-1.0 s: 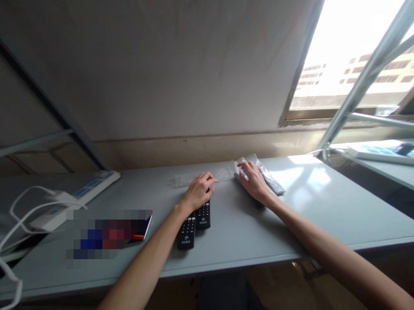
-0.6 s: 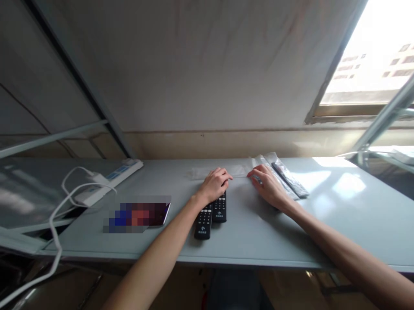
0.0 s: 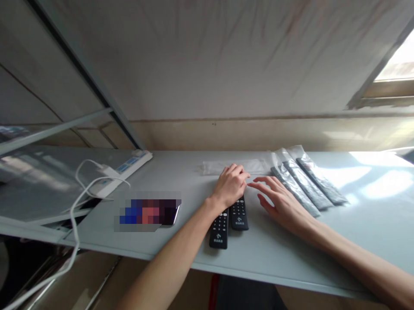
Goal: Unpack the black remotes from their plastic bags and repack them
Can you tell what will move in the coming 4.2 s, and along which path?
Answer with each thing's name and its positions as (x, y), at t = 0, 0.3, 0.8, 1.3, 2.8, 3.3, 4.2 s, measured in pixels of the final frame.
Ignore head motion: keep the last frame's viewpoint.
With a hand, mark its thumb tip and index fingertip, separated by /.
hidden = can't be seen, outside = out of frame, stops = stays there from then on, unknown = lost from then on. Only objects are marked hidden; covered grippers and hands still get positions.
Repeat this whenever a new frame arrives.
clear plastic bag: (230, 167) (230, 167) (230, 167) (230, 167) (233, 162) (226, 171) (215, 172)
left hand: (243, 180)/(249, 180) (242, 179)/(251, 177) (240, 179)/(249, 168) (244, 181)/(248, 181) (221, 165)/(236, 145) (234, 169)/(245, 157) (237, 168)/(241, 167)
right hand: (262, 195)/(246, 187) (261, 192)/(250, 174) (247, 183)/(242, 172) (254, 184)/(247, 176) (262, 172)/(269, 150) (252, 174)/(256, 162) (265, 177)/(259, 182)

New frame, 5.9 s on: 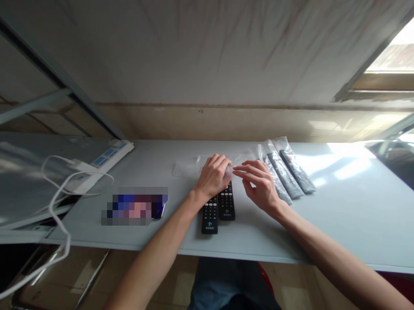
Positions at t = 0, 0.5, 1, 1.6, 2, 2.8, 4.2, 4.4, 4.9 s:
clear plastic bag: (202, 170) (203, 168) (205, 168) (204, 168) (204, 167) (205, 168) (214, 162) (212, 162) (211, 166)
left hand: (229, 169)/(231, 169) (230, 171)/(233, 167) (230, 170)/(233, 169) (233, 171)/(234, 169) (232, 171)/(238, 163) (237, 172)/(244, 153) (223, 166)/(237, 158) (221, 167)/(234, 162) (233, 174)/(236, 173)
right hand: (243, 175)/(229, 176) (244, 175)/(230, 178) (242, 176)/(229, 179) (244, 175)/(234, 181) (244, 175)/(231, 176) (237, 176)/(234, 179) (241, 175)/(235, 176) (237, 176)/(231, 173) (235, 185)/(229, 186)

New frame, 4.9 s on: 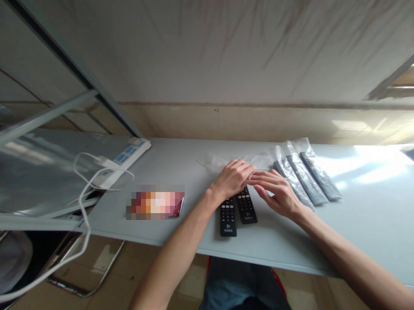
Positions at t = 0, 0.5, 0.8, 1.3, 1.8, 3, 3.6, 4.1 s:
black remote control: (246, 205) (247, 204) (259, 201) (281, 172) (278, 173) (263, 172) (230, 173) (234, 183)
clear plastic bag: (228, 167) (219, 164) (220, 163) (220, 164) (219, 164) (218, 173) (218, 171) (225, 179)
left hand: (250, 176)/(253, 175) (244, 174)/(250, 168) (243, 171)/(248, 166) (246, 173)/(250, 169) (246, 173)/(248, 172) (245, 172)/(248, 171) (243, 173)/(247, 174) (256, 181)/(258, 180)
right hand: (255, 188)/(248, 188) (254, 212)/(259, 188) (274, 210)/(274, 209) (305, 154)/(309, 168) (304, 162)/(299, 166) (280, 172)/(290, 173) (260, 187)/(256, 177) (257, 194)/(253, 186)

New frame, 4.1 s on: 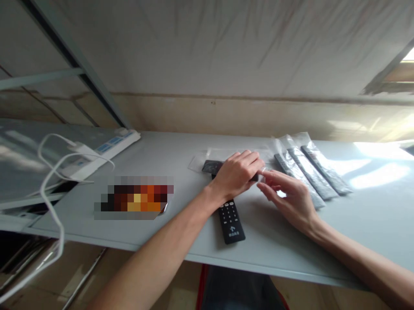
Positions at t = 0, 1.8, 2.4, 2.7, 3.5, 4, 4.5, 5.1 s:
black remote control: (232, 171) (303, 168) (288, 171) (292, 173) (327, 193) stops
clear plastic bag: (221, 168) (308, 158) (289, 164) (293, 167) (327, 189) stops
clear plastic bag: (245, 154) (245, 154) (245, 154) (245, 154) (245, 154) (243, 156) (254, 151) (244, 139)
left hand: (256, 171)/(259, 171) (254, 170)/(252, 153) (244, 171)/(245, 158) (241, 170)/(244, 158) (239, 170)/(244, 158) (240, 170)/(248, 155) (249, 153)/(243, 166) (254, 159)/(253, 148)
right hand: (258, 184)/(253, 175) (292, 158)/(292, 147) (274, 174)/(279, 146) (277, 177)/(280, 147) (291, 187)/(270, 156) (261, 169)/(253, 159) (270, 162)/(270, 167) (259, 175)/(256, 176)

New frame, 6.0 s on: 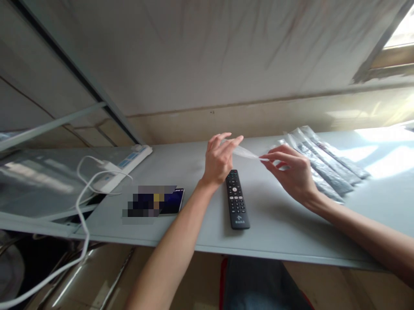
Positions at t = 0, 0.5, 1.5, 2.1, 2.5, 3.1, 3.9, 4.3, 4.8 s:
clear plastic bag: (241, 152) (231, 163) (219, 163) (231, 167) (229, 165) (235, 161) (239, 159) stops
left hand: (226, 149)/(244, 138) (221, 155)/(230, 159) (220, 157)/(228, 161) (226, 163)/(232, 167) (226, 159)/(233, 164) (229, 157)/(235, 163) (245, 157)/(251, 156) (244, 156)/(245, 160) (248, 157)/(245, 160)
right hand: (264, 160)/(260, 160) (262, 160)/(256, 157) (262, 169)/(259, 144) (251, 178)/(247, 171) (250, 182)/(245, 168) (256, 166)/(251, 167) (265, 161)/(261, 154) (267, 157)/(266, 159) (268, 156)/(264, 154)

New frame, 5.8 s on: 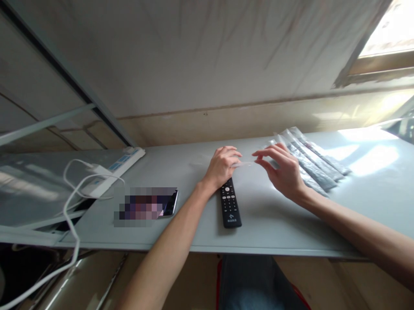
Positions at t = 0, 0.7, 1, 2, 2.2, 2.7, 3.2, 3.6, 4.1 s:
clear plastic bag: (228, 163) (221, 161) (220, 162) (217, 162) (218, 163) (215, 164) (214, 164) (215, 165) (212, 160)
left hand: (238, 163)/(241, 167) (238, 162)/(239, 161) (240, 166)/(239, 162) (233, 162)/(247, 156) (246, 163)/(247, 160) (242, 160)/(238, 166) (245, 161)/(241, 164) (246, 164)/(245, 164) (247, 166)/(252, 162)
right hand: (257, 159)/(251, 158) (248, 166)/(245, 163) (250, 163)/(249, 159) (250, 165)/(243, 152) (251, 164)/(251, 155) (254, 164)/(245, 168) (251, 167)/(241, 163) (246, 173)/(240, 165) (242, 184)/(234, 176)

